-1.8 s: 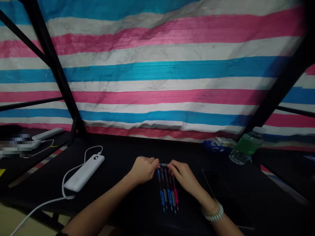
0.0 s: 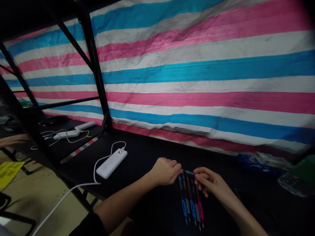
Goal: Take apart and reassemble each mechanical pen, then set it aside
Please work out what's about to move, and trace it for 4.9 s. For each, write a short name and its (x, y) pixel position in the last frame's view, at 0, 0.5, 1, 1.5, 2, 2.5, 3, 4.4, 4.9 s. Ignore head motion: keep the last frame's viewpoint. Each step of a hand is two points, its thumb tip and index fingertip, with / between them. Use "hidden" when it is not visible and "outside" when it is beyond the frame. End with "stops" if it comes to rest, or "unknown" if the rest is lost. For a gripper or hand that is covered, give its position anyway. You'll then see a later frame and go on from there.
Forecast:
black pen with gray grip: (182, 171) (185, 171) (187, 167) (188, 166) (187, 170) (186, 170) (186, 167) (185, 172) (179, 164)
left hand: (182, 172)/(177, 170) (176, 169)/(180, 170) (175, 165)/(178, 163) (175, 165)/(177, 163) (179, 169)/(181, 168) (181, 169)/(183, 168) (178, 166)/(180, 166) (176, 167)/(185, 172) (177, 157)/(172, 146)
right hand: (194, 173)/(193, 175) (196, 175)/(197, 175) (209, 174)/(210, 174) (212, 173)/(213, 174) (200, 174)/(201, 172) (196, 172)/(196, 177) (195, 173)/(194, 168) (195, 173)/(203, 189) (187, 175)/(185, 189)

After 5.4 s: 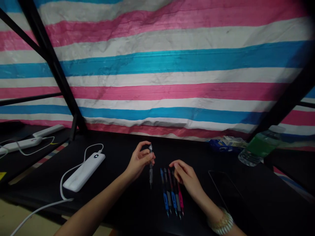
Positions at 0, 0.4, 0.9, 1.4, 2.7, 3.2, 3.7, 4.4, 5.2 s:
black pen with gray grip: (151, 166) (149, 172) (146, 173) (143, 173) (131, 168) stops
blue pen with blue grip: (165, 193) (165, 193) (165, 193) (165, 193) (165, 194) (164, 169) (165, 173) (162, 167) (161, 166)
left hand: (154, 155)/(150, 144) (153, 159)/(149, 150) (152, 160)/(148, 152) (149, 159)/(145, 151) (163, 184)/(166, 186) (162, 166)/(164, 164) (164, 173)/(159, 174) (160, 168)/(156, 169) (156, 167)/(158, 167)
right hand: (174, 162)/(170, 167) (173, 163)/(170, 167) (173, 164)/(170, 168) (172, 164)/(170, 168) (180, 158)/(180, 163) (170, 172)/(167, 176) (172, 172)/(171, 178) (171, 167)/(170, 171) (171, 167)/(172, 169)

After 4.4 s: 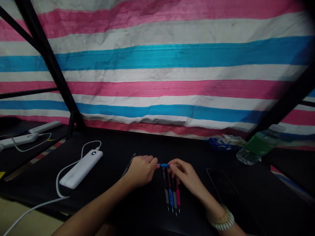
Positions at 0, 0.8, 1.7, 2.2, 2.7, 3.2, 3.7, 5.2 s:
blue pen with blue grip: (159, 165) (159, 164) (164, 155) (164, 155) (163, 156) (162, 160) (161, 162) (159, 163)
left hand: (158, 165)/(154, 167) (154, 165)/(156, 164) (147, 152)/(154, 150) (150, 155)/(151, 150) (151, 156)/(152, 150) (156, 162)/(156, 159) (158, 164)/(157, 163) (153, 160)/(160, 161)
right hand: (168, 164)/(168, 168) (169, 165)/(170, 167) (183, 162)/(185, 162) (187, 162)/(189, 162) (185, 162)/(188, 162) (174, 162)/(174, 161) (174, 163)/(172, 163) (171, 164)/(177, 177)

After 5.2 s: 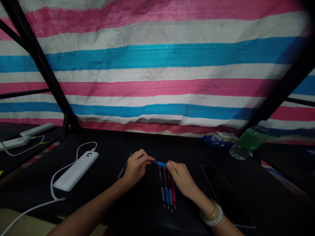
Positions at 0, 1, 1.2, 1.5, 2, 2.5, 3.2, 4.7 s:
blue pen with blue grip: (154, 162) (147, 161) (146, 168) (146, 167) (145, 167) (142, 167) (124, 169) (131, 163)
black pen with gray grip: (162, 188) (162, 188) (162, 188) (162, 188) (162, 188) (162, 188) (162, 188) (159, 170)
left hand: (149, 159)/(155, 159) (145, 149)/(140, 142) (148, 152)/(145, 146) (148, 151)/(145, 145) (149, 152)/(145, 146) (148, 151)/(144, 146) (135, 157)/(137, 151) (156, 169)/(154, 172)
right hand: (167, 162)/(172, 175) (167, 160)/(160, 169) (168, 159)/(161, 168) (168, 158)/(162, 166) (168, 158)/(163, 167) (168, 158)/(163, 167) (168, 158)/(164, 166) (168, 170)/(164, 174)

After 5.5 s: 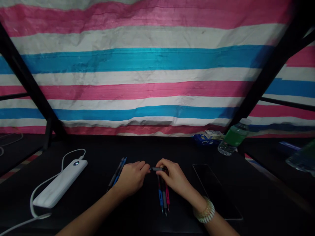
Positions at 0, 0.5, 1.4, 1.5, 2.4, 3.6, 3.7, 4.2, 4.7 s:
black pen with gray grip: (152, 169) (149, 169) (151, 163) (152, 163) (146, 161) (147, 153) (147, 152) (145, 155) (150, 164)
left hand: (148, 170)/(147, 172) (146, 169)/(147, 170) (143, 164)/(145, 165) (142, 163)/(145, 164) (141, 159)/(140, 153) (136, 157)/(134, 152) (136, 157)/(134, 150) (135, 155)/(133, 149) (148, 169)/(143, 164)
right hand: (157, 170)/(157, 171) (157, 165)/(158, 173) (165, 164)/(166, 162) (167, 163)/(168, 161) (158, 167)/(155, 168) (163, 163)/(161, 155) (163, 161)/(163, 153) (161, 161)/(164, 155) (161, 163)/(161, 160)

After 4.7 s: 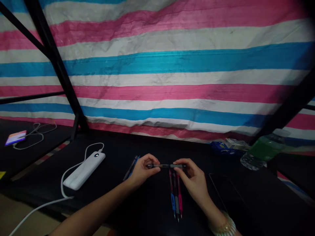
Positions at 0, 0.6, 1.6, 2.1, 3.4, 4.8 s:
black pen with gray grip: (164, 166) (161, 163) (161, 163) (159, 165) (144, 163) (138, 169)
left hand: (162, 170)/(157, 165) (158, 165)/(154, 159) (157, 164)/(153, 159) (157, 164)/(152, 160) (146, 152)/(143, 144) (143, 158)/(146, 151)
right hand: (175, 166)/(176, 163) (175, 166)/(174, 170) (175, 168)/(172, 168) (172, 168)/(177, 181) (178, 164)/(170, 171) (179, 162)/(173, 169)

